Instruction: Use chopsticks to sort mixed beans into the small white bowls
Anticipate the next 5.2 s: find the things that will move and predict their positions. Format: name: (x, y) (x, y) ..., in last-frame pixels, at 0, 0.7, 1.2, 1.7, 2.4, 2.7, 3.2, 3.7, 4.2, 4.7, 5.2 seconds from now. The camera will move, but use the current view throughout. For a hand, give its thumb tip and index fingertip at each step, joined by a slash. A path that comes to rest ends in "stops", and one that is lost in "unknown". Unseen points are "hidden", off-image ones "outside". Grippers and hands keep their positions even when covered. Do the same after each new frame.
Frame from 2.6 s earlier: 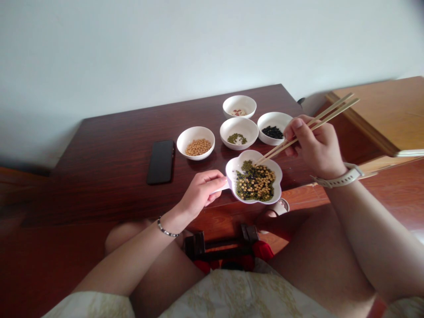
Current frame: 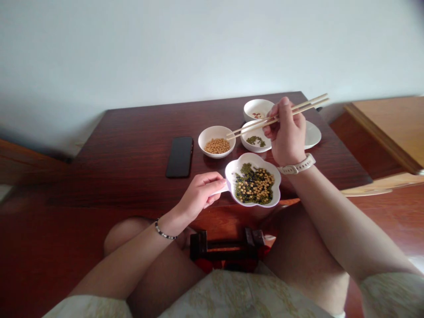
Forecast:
pair of wooden chopsticks: (278, 117) (316, 129) (333, 141) (342, 140) (339, 140) (342, 139) (337, 140) (337, 139) (338, 139) (363, 129) (386, 119)
flower-shaped handled dish of mixed beans: (253, 180) (259, 178) (274, 179) (274, 177) (275, 177) (274, 177) (275, 177) (274, 177) (274, 177) (275, 179) (274, 174)
left hand: (232, 183)/(222, 193) (237, 179)/(227, 190) (250, 178)/(239, 189) (249, 176)/(239, 188) (252, 177)/(240, 188) (251, 176)/(240, 188) (250, 177)/(240, 188) (249, 178)/(241, 188) (250, 177)/(240, 187) stops
right hand: (283, 90)/(272, 118) (312, 107)/(305, 132) (320, 124)/(313, 148) (333, 123)/(319, 147) (330, 122)/(317, 148) (330, 118)/(320, 147) (327, 121)/(318, 148) (328, 120)/(316, 148) (328, 118)/(318, 147) (370, 101)/(353, 127) (383, 107)/(361, 120)

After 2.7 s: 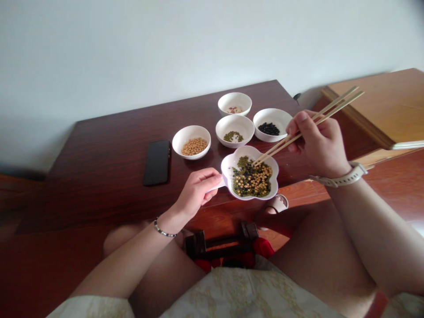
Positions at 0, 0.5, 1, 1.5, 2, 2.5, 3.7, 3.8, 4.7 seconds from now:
pair of wooden chopsticks: (307, 127) (303, 129) (303, 128) (304, 128) (329, 114) (350, 101) (298, 132) (295, 133) (292, 132)
right hand: (292, 107)/(291, 137) (289, 111)/(289, 139) (290, 110)/(287, 138) (290, 108)/(289, 137) (333, 85)/(320, 113) (348, 90)/(328, 106) (286, 109)/(285, 138) (284, 110)/(283, 137) (283, 106)/(286, 132)

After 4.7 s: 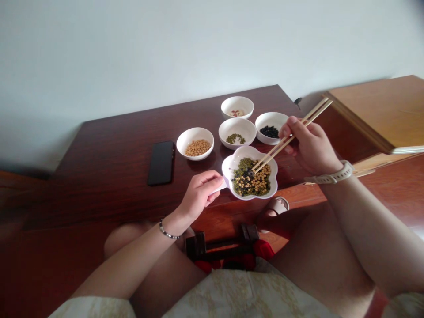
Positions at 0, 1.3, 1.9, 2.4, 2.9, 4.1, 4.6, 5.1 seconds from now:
pair of wooden chopsticks: (292, 135) (256, 124) (248, 144) (244, 142) (248, 137) hidden hidden hidden
flower-shaped handled dish of mixed beans: (250, 173) (234, 179) (233, 175) stops
left hand: (226, 178)/(220, 190) (212, 183)/(206, 195) (212, 180)/(204, 194) (210, 180)/(204, 194) (211, 181)/(204, 193) (211, 179)/(205, 189) stops
right hand: (284, 110)/(287, 135) (250, 96)/(254, 122) (237, 125)/(242, 147) (233, 127)/(239, 147) (237, 116)/(244, 138) unknown

